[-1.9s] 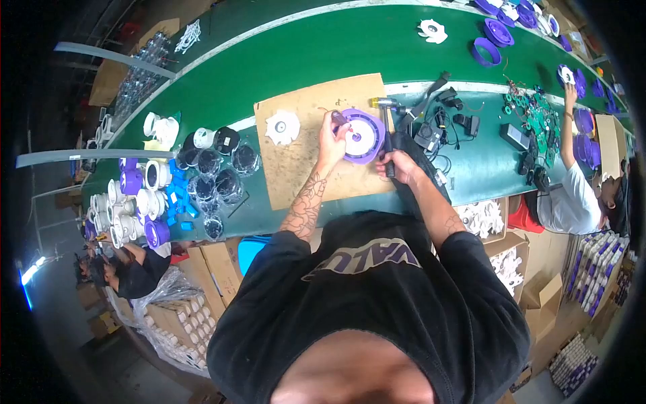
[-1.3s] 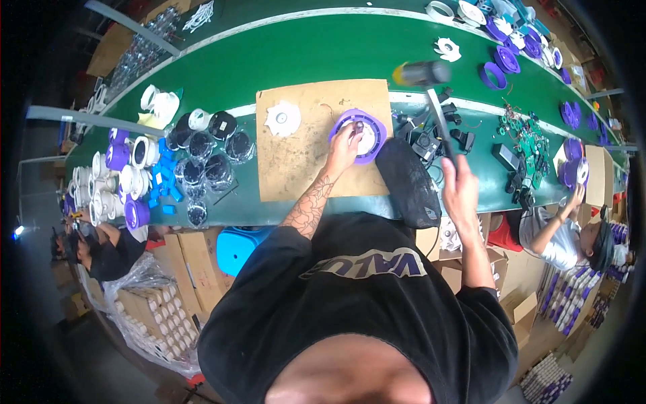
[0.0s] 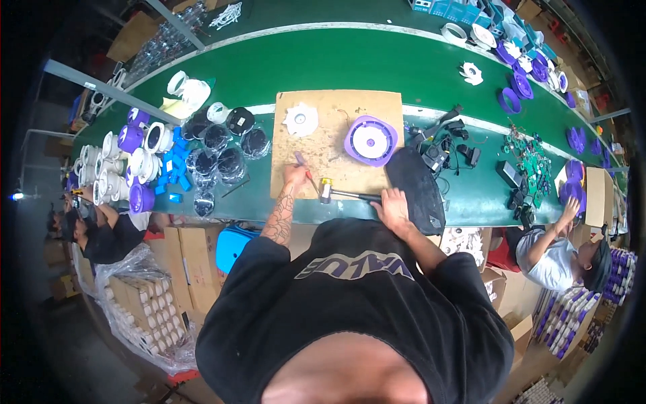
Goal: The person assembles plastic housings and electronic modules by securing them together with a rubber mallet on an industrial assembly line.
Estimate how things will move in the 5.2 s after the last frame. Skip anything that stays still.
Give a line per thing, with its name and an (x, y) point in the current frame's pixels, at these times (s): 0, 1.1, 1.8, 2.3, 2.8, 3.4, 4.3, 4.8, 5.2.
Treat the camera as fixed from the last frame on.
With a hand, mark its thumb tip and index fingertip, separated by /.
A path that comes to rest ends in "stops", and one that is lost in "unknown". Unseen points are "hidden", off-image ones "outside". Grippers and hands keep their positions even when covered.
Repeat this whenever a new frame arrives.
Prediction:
yellow and black mallet: (348, 194) (362, 185) (345, 186) (352, 183) (392, 200) (517, 126) (431, 150) (353, 192) (354, 191)
red-handled screwdriver: (306, 170) (310, 163) (300, 146) (355, 133) (366, 132) (372, 136) (369, 128) (311, 163) (310, 152)
purple fan housing: (370, 140) (392, 143) (374, 143) (374, 143) (374, 143) (374, 143) (374, 143) (374, 143) (372, 131)
left hand: (304, 163)/(305, 168) (370, 161)/(369, 158) (308, 150)/(304, 149) (358, 130)/(356, 127) (369, 137)/(369, 133) (380, 140)/(374, 130) (372, 134)/(370, 130) (313, 164)/(315, 170) (349, 159)/(345, 146)
right hand: (374, 203)/(384, 198) (387, 139)/(390, 131) (365, 188)/(364, 175) (375, 190)/(373, 176) (398, 226)/(413, 231) (484, 166)/(489, 166) (427, 187)/(433, 190) (373, 187)/(380, 172) (363, 153)/(373, 134)

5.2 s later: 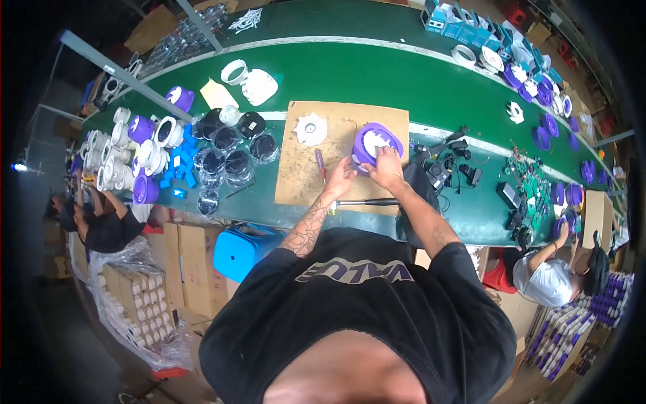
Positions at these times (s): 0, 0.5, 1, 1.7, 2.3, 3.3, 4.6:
yellow and black mallet: (355, 203) (355, 203) (355, 203) (359, 195) (358, 209) (414, 130) (353, 208)
red-handled screwdriver: (322, 168) (322, 168) (322, 168) (314, 132) (373, 142) (367, 144) (307, 163)
purple fan housing: (378, 144) (391, 155) (387, 152) (370, 156) stops
left hand: (353, 170)/(350, 158) (370, 166)/(368, 163) (358, 164)/(358, 160) (319, 142)/(314, 134) (366, 155)/(365, 148) (372, 158)/(371, 148) (316, 162)/(314, 165)
right hand: (367, 166)/(378, 148) (394, 162)/(398, 159) (387, 154)/(394, 153) (369, 195)/(373, 181) (368, 225)/(372, 225) (418, 176)/(429, 182) (374, 221)/(383, 211)

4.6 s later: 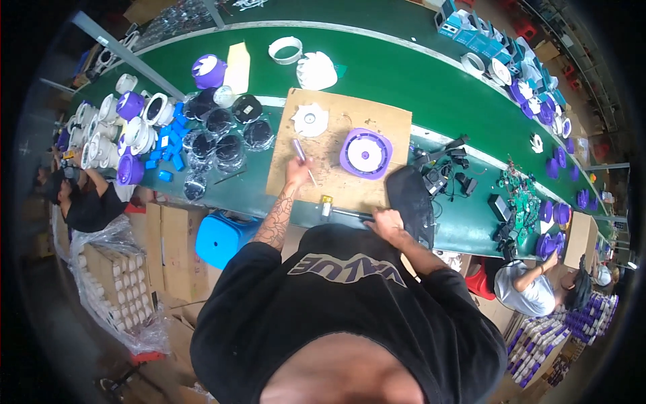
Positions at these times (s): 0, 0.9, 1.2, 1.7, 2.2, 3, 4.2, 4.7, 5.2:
yellow and black mallet: (349, 212) (377, 226) stops
red-handled screwdriver: (303, 160) (326, 159) stops
purple fan housing: (365, 154) (384, 159) (410, 130) (363, 153) (384, 164) (401, 154) (409, 168) stops
white fan impeller: hidden (370, 173) (350, 196) (309, 186) (373, 217) (362, 197) (355, 209) stops
left hand: (310, 157)/(307, 160) (367, 182)/(365, 175) (341, 192)/(345, 187) (298, 196)/(295, 195) (362, 198)/(356, 199) (341, 177)/(341, 176) (387, 182)/(385, 175) stops
right hand: (366, 222)/(375, 213) (385, 159)/(387, 160) (409, 132)/(412, 134) (354, 175)/(363, 156) (408, 161)/(392, 152) (433, 155)/(416, 142) (427, 170)/(417, 165) (429, 163)/(415, 163) (432, 163)/(419, 155)

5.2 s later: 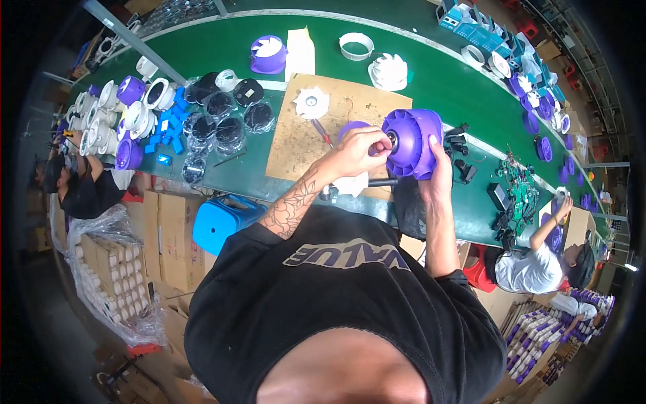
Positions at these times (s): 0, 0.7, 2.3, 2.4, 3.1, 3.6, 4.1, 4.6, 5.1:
purple fan housing: (412, 143) (413, 139) (414, 129) (415, 129) (410, 134) (425, 140) (437, 149) (430, 150) (430, 150)
left hand: (386, 154)/(386, 148) (389, 150)/(388, 141) (391, 138)/(389, 132) (391, 134)/(389, 130) (386, 134)/(391, 136) (389, 130)/(390, 128) (415, 144)/(414, 137) (408, 147)/(414, 150) (407, 147)/(413, 150)
right hand: (434, 138)/(420, 132) (435, 133)/(422, 127) (433, 126)/(420, 127) (433, 126)/(421, 126) (411, 139)/(415, 133) (428, 142)/(428, 140) (441, 152)/(440, 149) (429, 155)/(436, 148) (431, 154)/(434, 150)

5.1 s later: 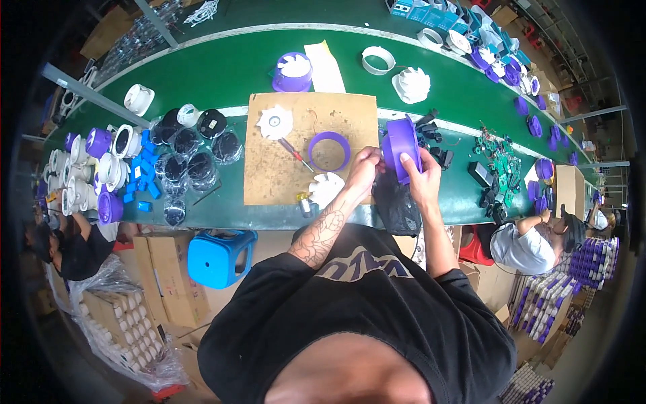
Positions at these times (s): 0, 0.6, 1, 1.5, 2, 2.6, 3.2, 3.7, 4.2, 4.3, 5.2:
purple fan housing: (402, 149) (405, 150) (403, 145) (398, 147) (400, 147) (395, 146) (355, 166) (384, 165) (407, 149) (413, 143) (375, 43)
white fan impeller: (326, 189) (326, 189) (326, 189) (326, 189) (326, 189) (326, 189) (326, 189) (328, 189) (310, 160) (320, 151) (342, 65)
left hand: (378, 151)/(385, 153) (381, 148)/(387, 152) (375, 148)/(382, 149) (373, 146)/(385, 147) (378, 146)/(382, 152) (374, 149)/(381, 151) (340, 167)/(349, 165) (337, 206)/(332, 180) (290, 161)/(303, 155) (296, 151)/(306, 148) (309, 162)/(299, 155)
right hand: (404, 155)/(406, 149) (407, 156)/(409, 150) (394, 165)/(409, 149) (393, 170)/(407, 151) (402, 161)/(408, 150) (396, 166)/(406, 151) (367, 176)/(374, 167) (412, 161)/(402, 157) (427, 153)/(412, 148) (431, 148)/(414, 143) (379, 42)/(375, 49)

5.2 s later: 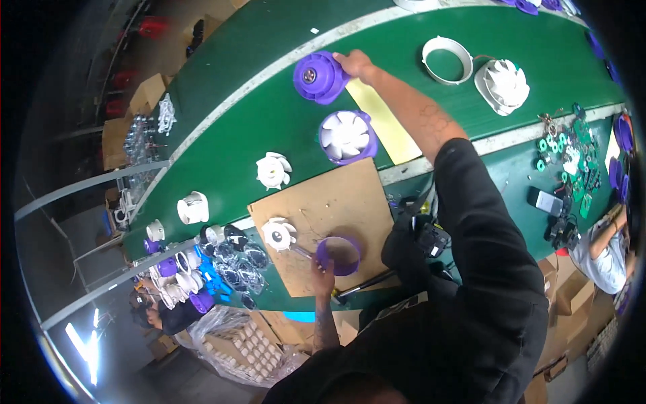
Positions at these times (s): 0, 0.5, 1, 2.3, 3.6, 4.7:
yellow and black mallet: (360, 287) (360, 287) (360, 287) (360, 287) (356, 304) (345, 332)
red-handled screwdriver: (305, 254) (305, 254) (305, 254) (305, 254) (292, 263) (326, 249)
purple fan housing: (321, 78) (355, 81) stops
purple plastic ring: (339, 255) (300, 202) (313, 149) stops
white fan housing with circuit board: (502, 86) (504, 85) (520, 86) (352, 262) (324, 262) (324, 262)
left hand: (326, 259)/(316, 252) (301, 225)/(302, 220) (342, 102)/(331, 94) (327, 241)/(340, 229) (288, 268)/(284, 262) (331, 257)/(327, 248)
right hand: (333, 56)/(338, 65) (500, 113)/(503, 104) (514, 97)/(518, 94) (343, 226)/(344, 235) (380, 316)/(393, 311) (379, 338)/(391, 333)

